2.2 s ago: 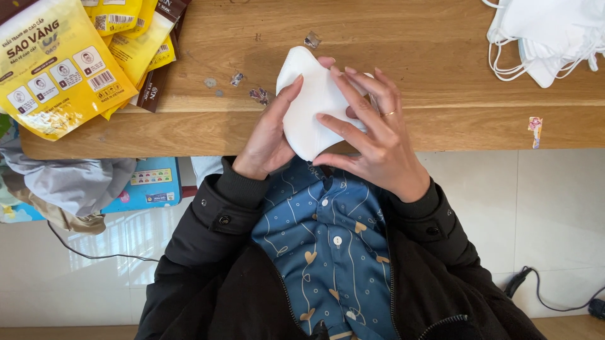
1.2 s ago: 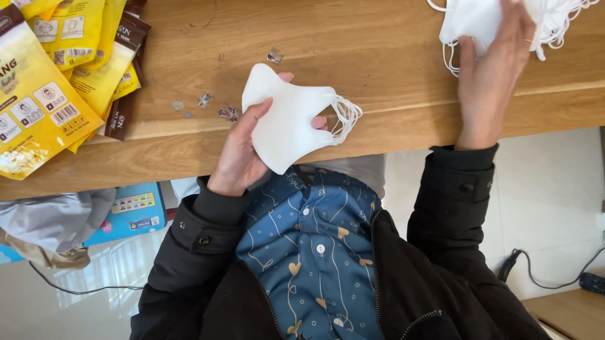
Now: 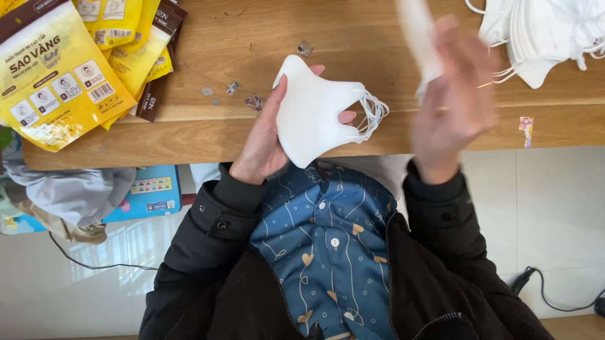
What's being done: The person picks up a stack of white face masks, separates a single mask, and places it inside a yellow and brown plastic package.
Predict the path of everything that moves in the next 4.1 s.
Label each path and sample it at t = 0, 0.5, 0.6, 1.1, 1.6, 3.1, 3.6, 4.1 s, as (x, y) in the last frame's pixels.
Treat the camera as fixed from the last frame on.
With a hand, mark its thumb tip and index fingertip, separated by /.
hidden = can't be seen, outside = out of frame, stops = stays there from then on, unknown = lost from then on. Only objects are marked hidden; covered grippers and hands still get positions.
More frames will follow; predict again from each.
white face mask: (421, 40) (304, 105) (303, 106) (304, 108) (304, 109) hidden hidden hidden
white face mask: hidden hidden hidden hidden (536, 27) (566, 11) (541, 0) outside
left hand: (284, 77)/(324, 70) (259, 74)/(327, 71) (260, 74)/(325, 69) (267, 73)/(321, 63) (266, 73)/(319, 63) (306, 95)/(316, 66) stops
right hand: (441, 83)/(437, 39) (314, 145)/(306, 127) (312, 147)/(305, 131) (308, 147)/(303, 138) (293, 172)/(297, 144) (557, 14)/(548, 9) unknown

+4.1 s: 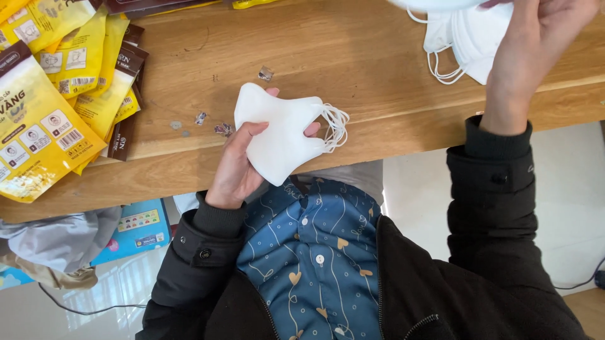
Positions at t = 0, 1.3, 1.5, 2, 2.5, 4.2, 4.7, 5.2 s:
white face mask: (444, 4) (275, 157) (277, 154) (259, 141) (254, 138) hidden hidden hidden
left hand: (269, 124)/(277, 92) (249, 114)/(288, 104) (259, 121)/(289, 111) (261, 120)/(280, 108) (256, 118)/(276, 92) (284, 126)/(287, 99) (280, 126)/(282, 96) (278, 132)/(282, 91)
right hand: outside (269, 121)/(272, 113) (259, 115)/(268, 109) (276, 187)/(270, 135) (275, 181)/(271, 138) unknown

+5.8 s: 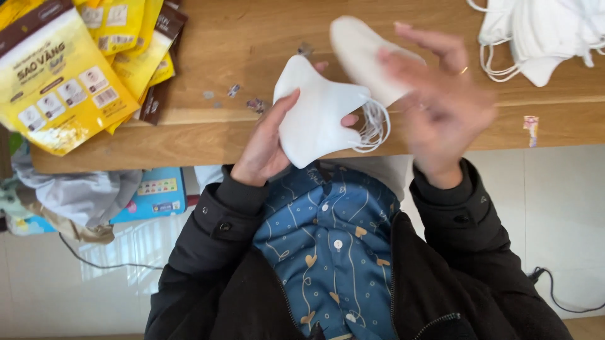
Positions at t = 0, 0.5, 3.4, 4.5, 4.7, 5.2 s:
white face mask: (373, 59) (311, 110) hidden hidden hidden hidden
left hand: (299, 89)/(326, 67) (271, 75)/(326, 63) (316, 90)/(331, 63) (269, 72)/(323, 63) stops
right hand: (403, 82)/(390, 60) (313, 143)/(303, 141) unknown

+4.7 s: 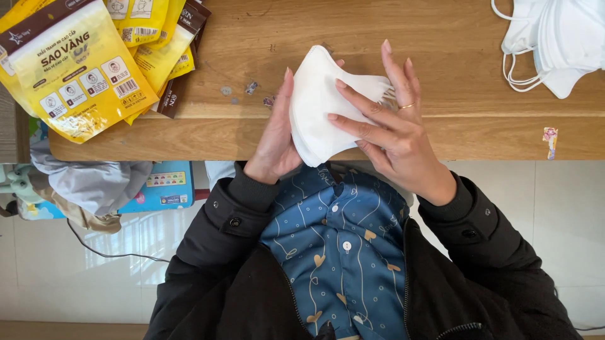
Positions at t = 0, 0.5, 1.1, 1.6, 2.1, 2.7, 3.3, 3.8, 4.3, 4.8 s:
stack of white face masks: (329, 107) (328, 109) (329, 111) (328, 112) (332, 104) (342, 114) (345, 105) (413, 82) (396, 81) (410, 82)
yellow and brown plastic package: (78, 68) (78, 68) (78, 68) (78, 68) (78, 68) (78, 68) (90, 64) (302, 87) (299, 84) (302, 76)
left hand: (288, 70)/(345, 61) (289, 71)/(345, 61) (293, 73)/(345, 63) (330, 106)/(342, 66) (322, 103)/(329, 86) (313, 99)/(307, 79) (131, 80)/(120, 53) (253, 147)/(299, 145) (346, 119)/(337, 85) (332, 134)/(340, 92)
right hand: (348, 126)/(329, 116) (344, 130)/(323, 123) (336, 141)/(319, 133) (324, 159)/(317, 138) (361, 131)/(403, 70) (364, 113)/(356, 90) (368, 107)/(359, 85) (437, 92)/(421, 67) (423, 88)/(404, 70) (432, 89)/(410, 67)

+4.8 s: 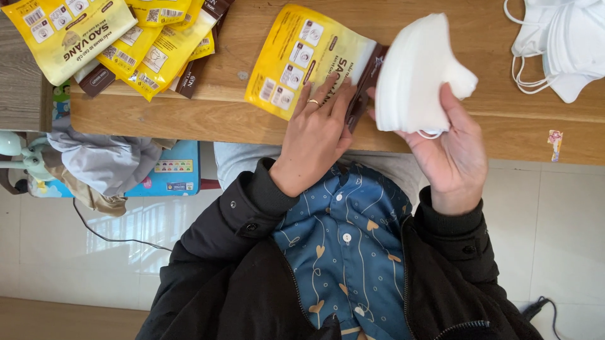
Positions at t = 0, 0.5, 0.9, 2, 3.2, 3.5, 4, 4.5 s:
stack of white face masks: (421, 77) (383, 99) (367, 118) (389, 104) (391, 130) hidden hidden hidden
yellow and brown plastic package: (317, 68) (309, 65) (307, 58) (340, 74) (381, 140) (375, 138) (370, 144) (373, 157)
left hand: (341, 126)/(352, 85) (329, 99)/(335, 84) (315, 80)/(320, 76) (381, 115)/(382, 106) (353, 119)/(358, 112) (347, 113)/(350, 106) (348, 107)/(351, 105) (381, 138)/(378, 134)
right hand: (442, 84)/(421, 64) (410, 98)/(397, 87) (385, 112)/(382, 110) (386, 95)/(369, 93) (399, 145)/(387, 130) (375, 156)/(390, 138) (379, 135)/(399, 119) (372, 142)/(390, 139)

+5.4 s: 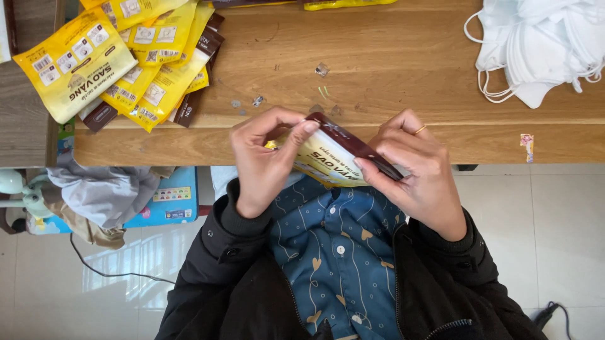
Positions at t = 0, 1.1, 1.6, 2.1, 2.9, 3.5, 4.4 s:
yellow and brown plastic package: (340, 156) (341, 159) (345, 162) (346, 155) (354, 161) (348, 157) (344, 153)
left hand: (316, 124)/(313, 124) (334, 143)/(323, 131) (334, 143)/(328, 134) (326, 137)/(327, 123) (341, 155)/(338, 142) (321, 146)/(328, 132) (296, 126)/(311, 117)
right hand: (356, 155)/(368, 160) (374, 147)/(404, 160) (378, 145)/(397, 153) (387, 143)/(396, 139) (371, 143)/(380, 136) (395, 136)/(404, 125) (409, 131)/(407, 105)

